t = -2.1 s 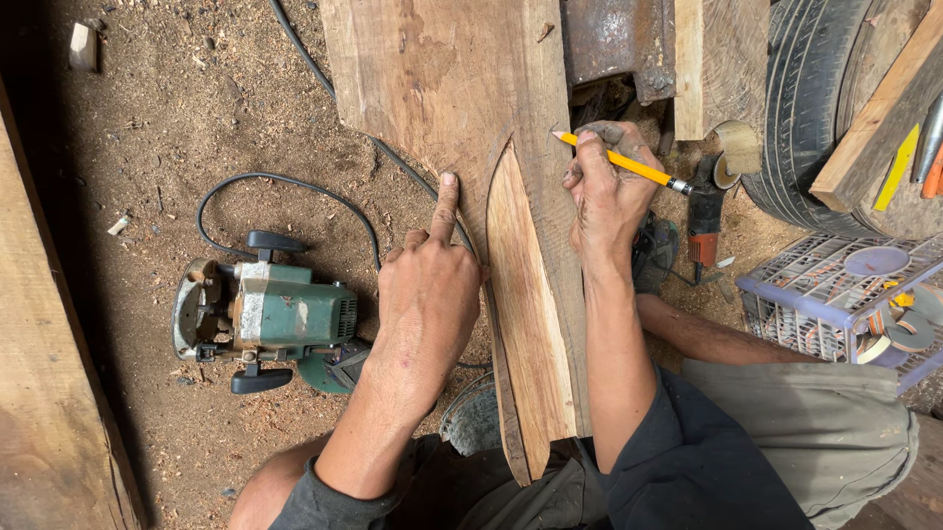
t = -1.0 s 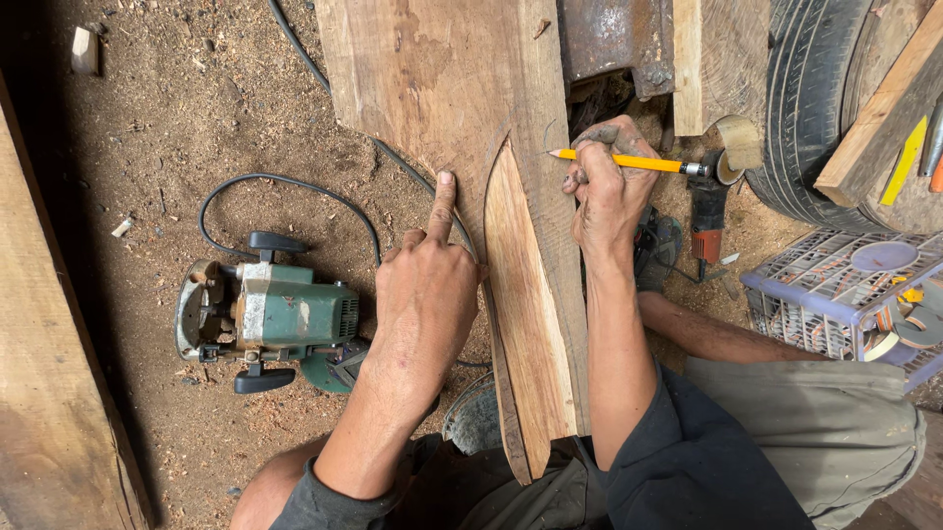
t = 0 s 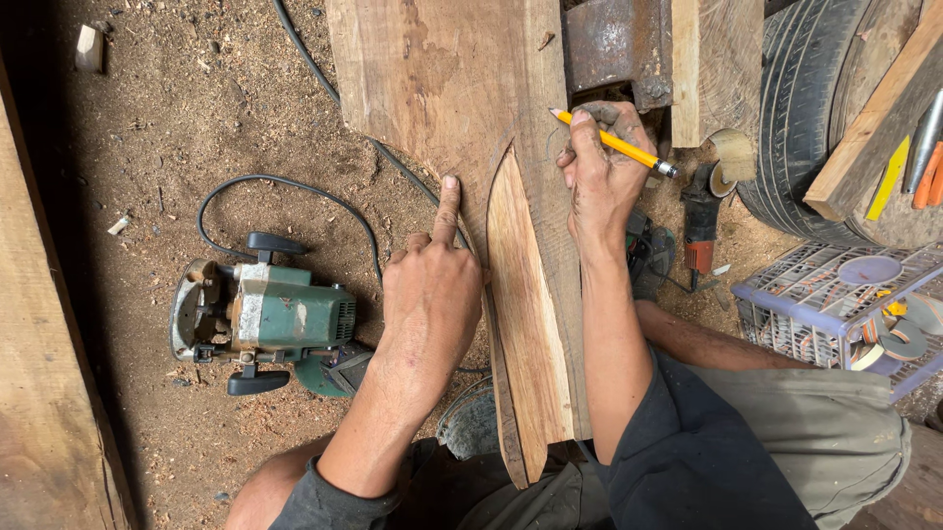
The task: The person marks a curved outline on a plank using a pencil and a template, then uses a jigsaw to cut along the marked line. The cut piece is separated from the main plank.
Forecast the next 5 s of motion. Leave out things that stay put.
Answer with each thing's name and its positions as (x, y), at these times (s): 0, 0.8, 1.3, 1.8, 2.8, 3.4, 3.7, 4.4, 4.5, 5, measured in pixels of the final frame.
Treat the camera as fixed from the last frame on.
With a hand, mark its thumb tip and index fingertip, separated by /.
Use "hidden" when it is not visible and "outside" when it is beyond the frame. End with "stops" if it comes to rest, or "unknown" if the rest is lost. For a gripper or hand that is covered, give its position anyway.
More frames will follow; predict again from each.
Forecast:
yellow pencil: (614, 143) (608, 139) (610, 136) (609, 136) (606, 138) (607, 134) (610, 132) (612, 127) (634, 134) (547, 252)
left hand: (450, 281)/(452, 269) (452, 281)/(454, 270) (454, 281)/(454, 270) (454, 280)/(454, 271) (455, 278)/(456, 267) (457, 277)/(455, 265) (457, 277)/(457, 266) (461, 259)/(465, 216) (462, 259)/(464, 222) (516, 236)/(489, 209)
right hand: (581, 111)/(582, 118) (575, 111)/(575, 116) (577, 107)/(577, 112) (576, 107)/(578, 112) (573, 110)/(575, 115) (572, 107)/(573, 112) (581, 101)/(576, 107) (582, 98)/(577, 101) (601, 106)/(595, 109) (534, 248)/(548, 221)

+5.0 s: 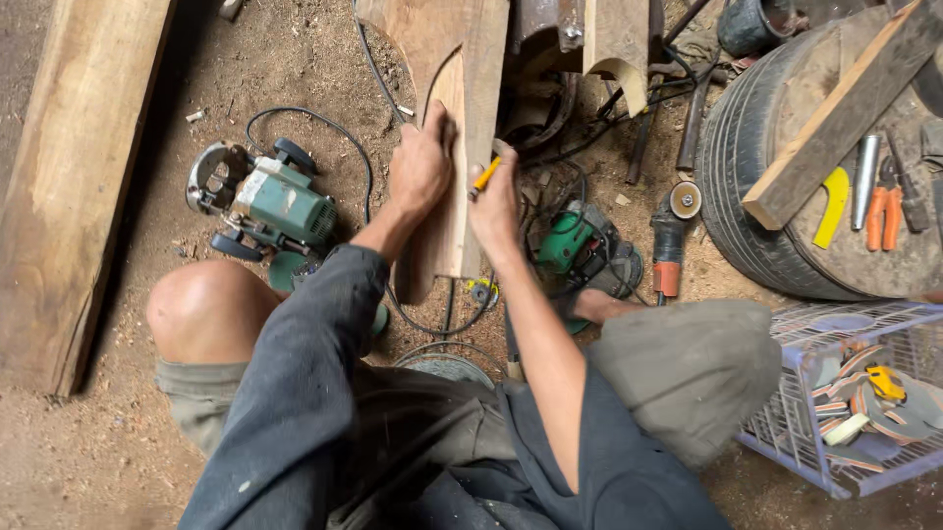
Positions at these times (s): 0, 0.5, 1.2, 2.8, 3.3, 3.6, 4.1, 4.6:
yellow pencil: (485, 177) (485, 176) (551, 29) hidden (562, 101) (556, 84) (556, 93) (558, 96)
left hand: (453, 130)/(441, 114) (452, 122)/(444, 114) (474, 92)/(476, 70) (440, 122)/(411, 117) (448, 118)/(425, 88) (445, 86)/(435, 67) (445, 90)/(439, 81) (441, 91)/(435, 82)
right hand: (473, 165)/(491, 150) (479, 163)/(486, 159) (523, 3)/(521, 10) unknown

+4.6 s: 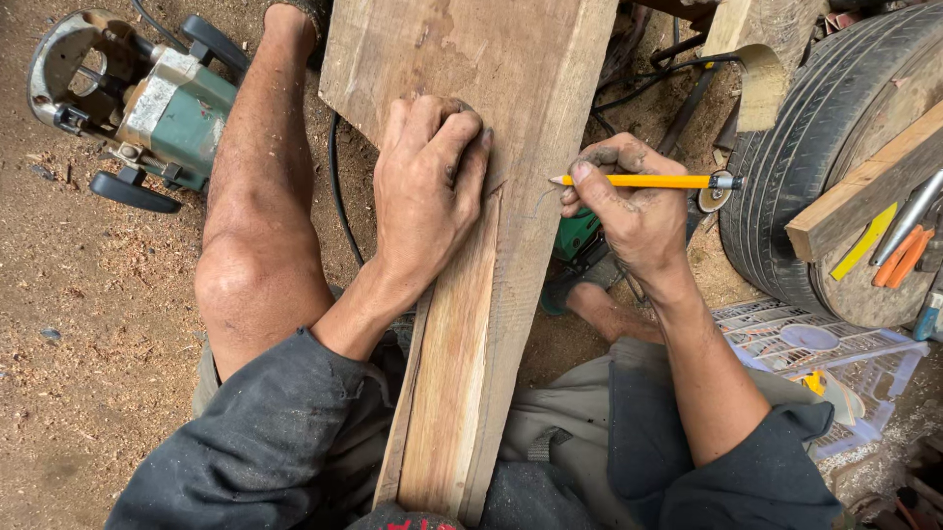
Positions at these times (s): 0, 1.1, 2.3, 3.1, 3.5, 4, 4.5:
yellow pencil: (644, 181) (646, 189) (645, 193) (643, 196) stops

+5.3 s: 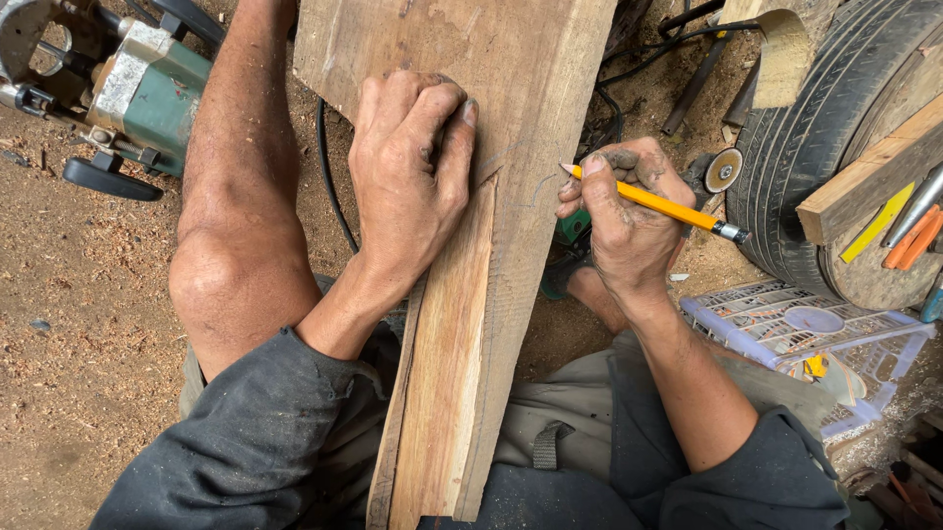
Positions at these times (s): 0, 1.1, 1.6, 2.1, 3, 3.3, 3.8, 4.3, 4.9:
yellow pencil: (653, 202) (654, 204) (635, 198) (635, 192) (637, 213) (627, 229) (629, 230) (622, 198) (607, 201)
right hand: (595, 160)/(592, 168) (596, 164)/(591, 168) (588, 152)/(585, 150) (588, 148)/(585, 150) (590, 166)/(588, 172) (581, 182)/(576, 183) (585, 181)/(579, 183) (587, 156)/(584, 155) (571, 159)/(570, 156)

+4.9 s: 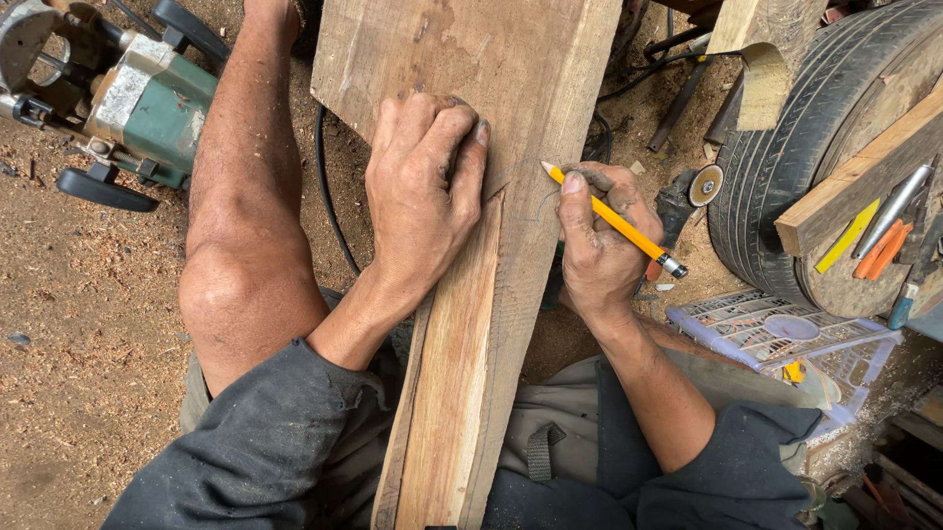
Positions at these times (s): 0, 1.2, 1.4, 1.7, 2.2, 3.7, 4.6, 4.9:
yellow pencil: (613, 218) (596, 215) (596, 218) (690, 198) (635, 189) (533, 278) hidden hidden
green and black jigsaw: (574, 247) (574, 247) (574, 247) (574, 247) (574, 247) (574, 247) (574, 247) (609, 273)
left hand: (479, 134)/(472, 124) (478, 137)/(472, 126) (475, 137)/(470, 127) (452, 111)/(453, 106) (455, 113)/(452, 117) (457, 308)/(443, 292) (447, 286)/(419, 252) (430, 299)/(403, 258)
right hand: (579, 179)/(577, 175) (556, 178)/(559, 172) (559, 181)/(561, 176) (643, 153)/(634, 157) (590, 153)/(583, 153) (536, 283)/(546, 256) (519, 227)/(522, 211) (563, 207)/(559, 204)

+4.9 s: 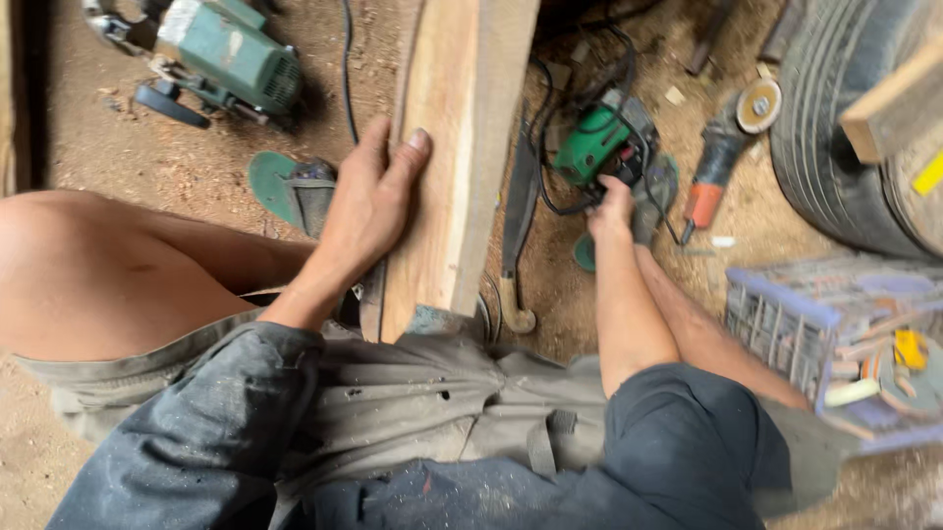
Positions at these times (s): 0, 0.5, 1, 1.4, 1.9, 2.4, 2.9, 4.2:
green and black jigsaw: (606, 144) (611, 180) (543, 445) outside outside (439, 527) (438, 523) (405, 517)
left hand: (419, 141)/(408, 126) (437, 148)/(433, 136) (431, 205)/(443, 175) (443, 215)/(455, 189) (443, 254)/(454, 213) (441, 250)/(452, 215) stops
right hand: (604, 171)/(600, 171) (658, 171)/(652, 174) (607, 443)/(629, 414) outside outside outside outside/(499, 529) outside

